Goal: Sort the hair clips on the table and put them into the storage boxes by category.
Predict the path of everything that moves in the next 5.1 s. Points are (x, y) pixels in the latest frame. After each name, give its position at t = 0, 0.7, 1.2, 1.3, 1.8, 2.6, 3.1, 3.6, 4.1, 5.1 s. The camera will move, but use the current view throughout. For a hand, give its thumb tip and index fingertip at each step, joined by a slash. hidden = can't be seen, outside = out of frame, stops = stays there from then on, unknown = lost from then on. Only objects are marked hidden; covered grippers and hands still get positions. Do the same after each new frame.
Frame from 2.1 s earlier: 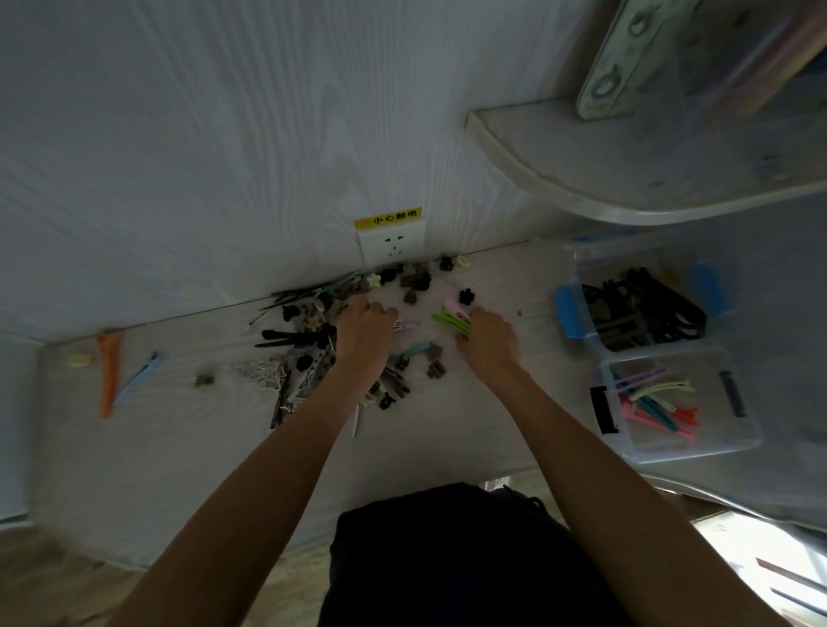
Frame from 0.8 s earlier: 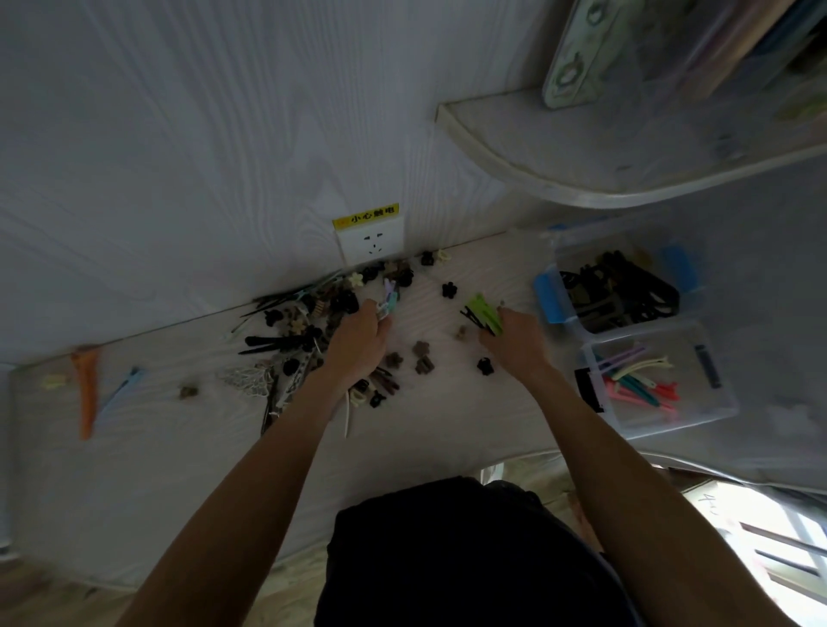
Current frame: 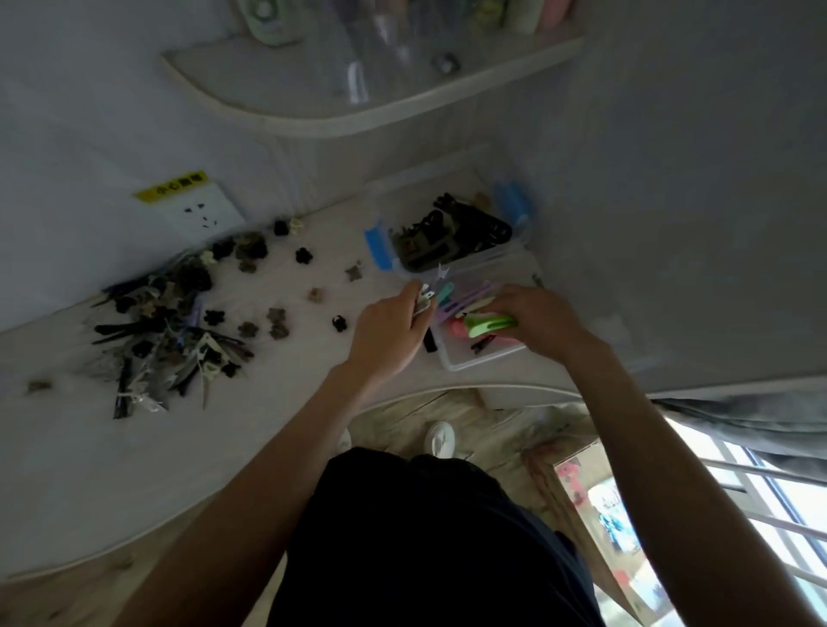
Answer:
bunch of green and pink hair clips: (488, 323) (476, 334) (478, 341) stops
bunch of teal and purple hair clips: (434, 295) (450, 307) hidden hidden hidden hidden hidden hidden hidden hidden
bunch of black and white long clips: hidden hidden hidden hidden hidden (103, 290) (103, 305) (98, 309) (115, 313) (145, 324)
left hand: (432, 299)/(421, 298) (403, 305)/(416, 290) (207, 331)/(198, 311) (178, 325)/(165, 306) (182, 266)/(179, 258) (98, 281)/(91, 268) (96, 311)/(88, 301) (79, 312)/(82, 301) (93, 315)/(94, 313) (126, 340)/(128, 320)
right hand: (484, 333)/(480, 316) (480, 340)/(467, 301) (305, 290)/(293, 269) (283, 272)/(270, 245) (277, 251)/(285, 247) (205, 273)/(177, 258) (166, 296)/(148, 280) (145, 286)/(142, 274) (158, 297)/(165, 291) (160, 373)/(143, 361)

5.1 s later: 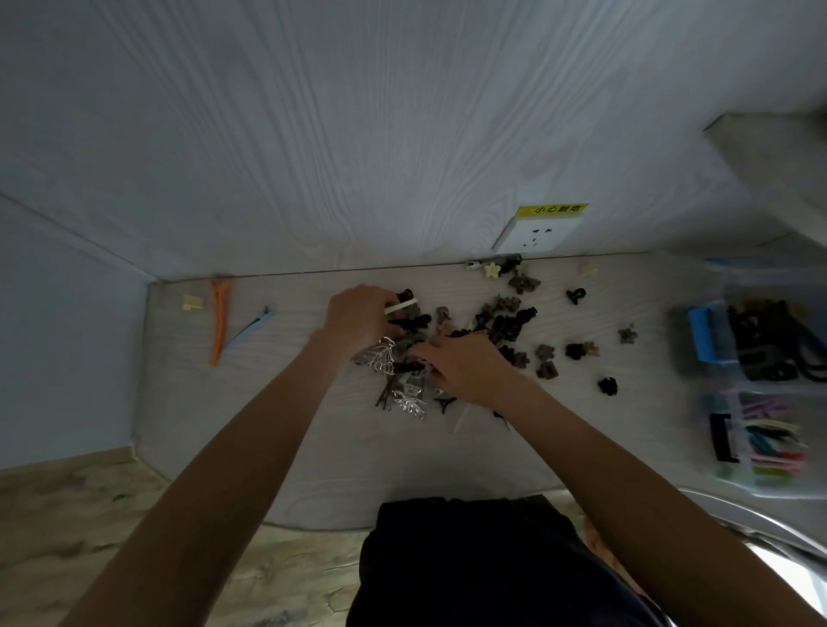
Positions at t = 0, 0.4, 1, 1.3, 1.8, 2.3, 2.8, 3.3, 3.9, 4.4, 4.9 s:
bunch of black and white long clips: (402, 309) (399, 309) (394, 306) (384, 293) (499, 310) (712, 381) (791, 431) (798, 427) stops
bunch of grey and black hair clips: hidden (425, 338) (440, 328) (455, 301) (611, 344) (748, 418) hidden hidden hidden hidden hidden
bunch of cream and dark long clips: hidden hidden hidden hidden (472, 391) (472, 391) (472, 391) (471, 389) (470, 386) (478, 372) (486, 363)
bunch of brown and blue long clips: hidden hidden hidden hidden hidden hidden hidden (548, 405) (514, 372) (545, 349) (591, 327)
left hand: (403, 327)/(400, 303) (394, 320)/(388, 307) (394, 316)/(389, 290) (382, 299)/(370, 290) (504, 326)/(522, 351) (737, 403)/(721, 413) (803, 439)/(807, 406) (534, 410)/(536, 382) (461, 400)/(447, 353) (466, 383)/(457, 364) (477, 370)/(467, 353)
right hand: (437, 376)/(421, 357) (441, 358)/(432, 355) (455, 335)/(455, 321) (459, 311)/(467, 313) (598, 347)/(595, 378) (759, 440)/(755, 407) outside/(816, 454) (644, 438)/(628, 417) (527, 379)/(524, 360) (540, 359)/(541, 350) (584, 334)/(573, 336)

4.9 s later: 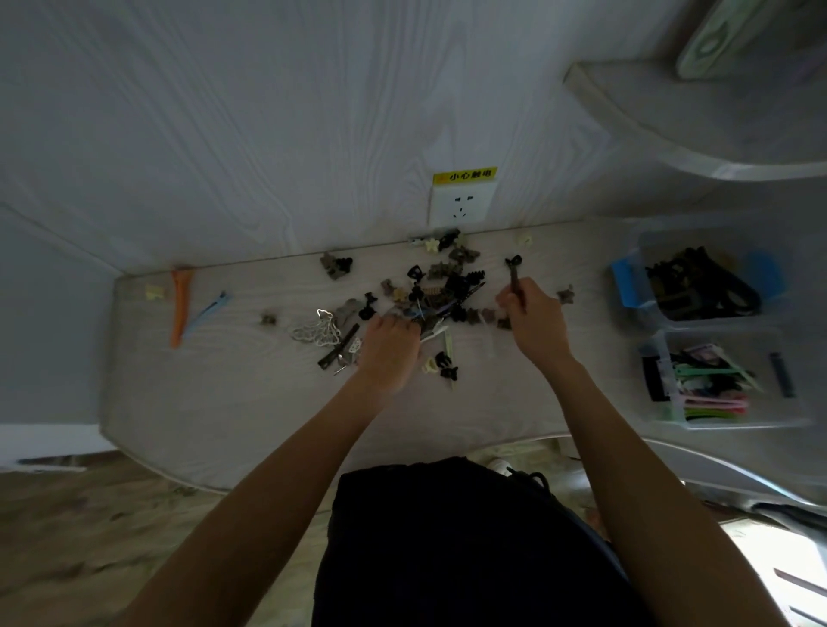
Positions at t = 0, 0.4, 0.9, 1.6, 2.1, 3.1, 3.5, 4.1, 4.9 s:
bunch of cream and dark long clips: (429, 328) (412, 297) (411, 292) (424, 305) (411, 293) (386, 278) (467, 287) (711, 341) (695, 364)
bunch of brown and blue long clips: (516, 282) (475, 333) (446, 334) (460, 306) (450, 302) (447, 287) (580, 307) (728, 389) hidden
left hand: (418, 334)/(411, 321) (404, 310)/(397, 312) (417, 305)/(389, 293) (428, 312)/(410, 320) (406, 300)/(397, 305) (387, 281)/(374, 290) (466, 296)/(460, 295) (705, 348)/(691, 346) (694, 383)/(685, 363)
right hand: (511, 290)/(504, 294) (484, 331)/(491, 323) (447, 343)/(460, 343) (465, 308)/(464, 299) (478, 303)/(476, 291) (449, 299)/(457, 306) (569, 318)/(573, 328) (723, 408)/(724, 381) (711, 377)/(684, 367)

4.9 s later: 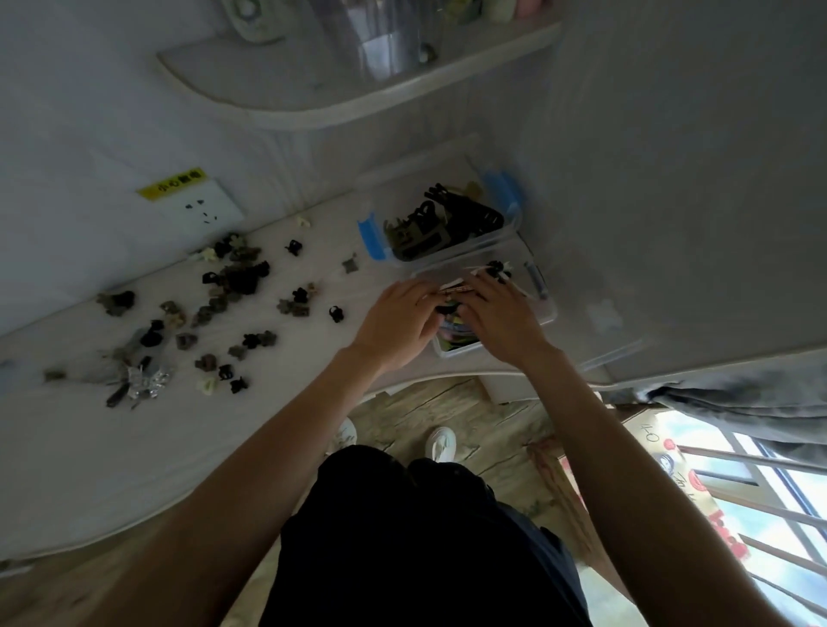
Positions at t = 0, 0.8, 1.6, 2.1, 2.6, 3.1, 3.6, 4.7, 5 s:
long dark brown hair clip: (125, 387) (125, 387) (119, 369) (139, 357) (141, 371) (0, 371) outside hidden hidden
long orange hair clip: outside outside outside outside outside outside outside (170, 319) (372, 306)
light blue hair clip: outside outside outside outside outside outside outside (173, 322) (380, 317)
small white hair clip: hidden (186, 255) (186, 255) (186, 255) (186, 255) (176, 320) (189, 311) (318, 308) (465, 285)
left hand: (442, 313)/(445, 296) (91, 384)/(73, 365) (97, 379)/(94, 366) (131, 371)/(115, 349) (121, 379)/(124, 364) outside outside (157, 339)/(163, 322) (356, 325)/(363, 299)
right hand: (460, 303)/(457, 299) (188, 357)/(171, 345) (169, 341)/(164, 329) (199, 328)/(206, 327) (177, 290)/(181, 286) (166, 314)/(167, 312) (175, 312)/(176, 307) (293, 314)/(294, 303) (471, 291)/(465, 279)

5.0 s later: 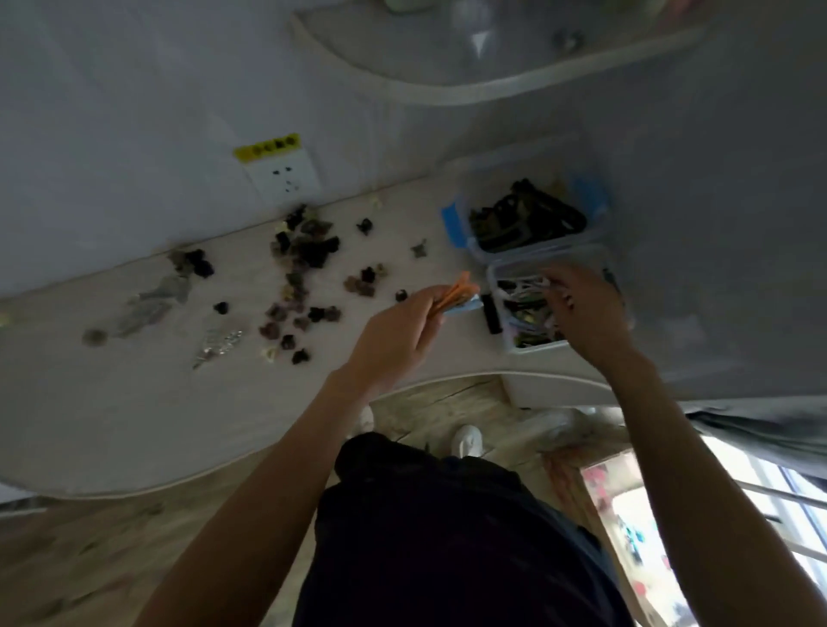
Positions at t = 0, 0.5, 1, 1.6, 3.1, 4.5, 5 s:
long orange hair clip: (454, 293) (583, 295) (563, 306) stops
silver metal claw clip: (218, 345) (218, 345) (218, 345) (218, 345) (218, 345) (218, 345) (245, 307)
handful of small brown and black flower clips: (364, 281) (364, 281) (364, 281) (352, 287) (433, 217) hidden hidden
few small brown claw clips: hidden hidden hidden hidden (285, 278) (277, 289) (259, 292)
left hand: (440, 311)/(447, 285) (563, 307)/(570, 269) (342, 350)/(317, 320) (315, 336)/(281, 297) (433, 226)/(433, 192) (263, 319)/(234, 260) (259, 312)/(249, 297)
right hand: (552, 291)/(545, 278) (599, 332)/(605, 291) (431, 338)/(428, 301) (351, 299)/(364, 264) (438, 220)/(441, 210) (291, 313)/(300, 262) (278, 311)/(275, 280)

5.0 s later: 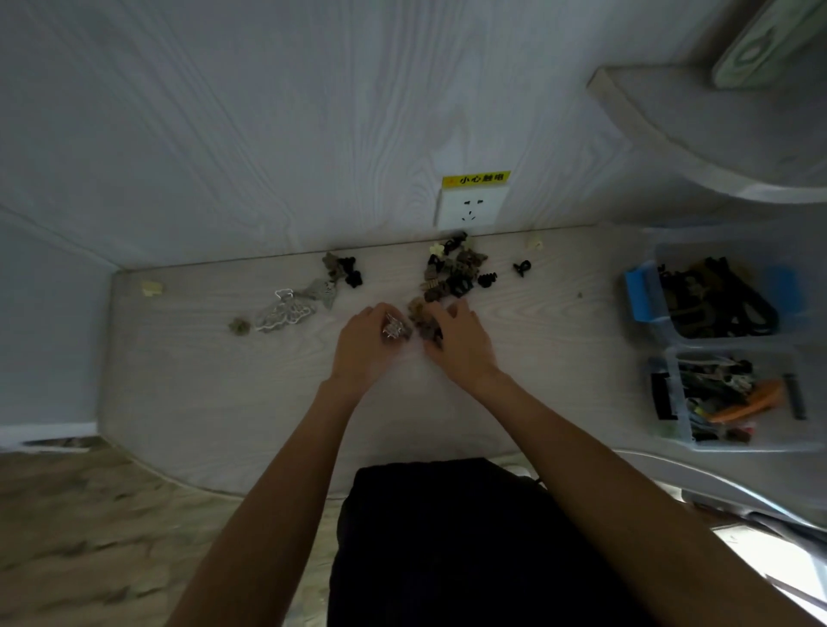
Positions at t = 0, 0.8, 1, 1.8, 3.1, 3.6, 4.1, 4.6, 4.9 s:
silver metal claw clip: (394, 328) (708, 285) (705, 275) (643, 308) stops
few small brown claw clips: (428, 323) (820, 308) outside hidden hidden hidden hidden hidden hidden
handful of small black and brown claw clips: (452, 281) (452, 281) (452, 281) (452, 281) (424, 300) (439, 319) (647, 299) (729, 305) (720, 305)
left hand: (407, 336)/(399, 319) (734, 299)/(720, 268) (731, 292)/(738, 261) (642, 310)/(646, 292) (419, 313)/(419, 276) (436, 337)/(427, 305) (634, 315)/(640, 281) (708, 304)/(705, 284) (699, 309)/(699, 285)
right hand: (425, 339)/(426, 306) (754, 301)/(782, 287) (772, 296)/(800, 281) (733, 301)/(717, 285) (415, 321)/(430, 286) (438, 327)/(442, 304) (659, 308)/(662, 283) (763, 308)/(756, 288) (744, 321)/(734, 304)

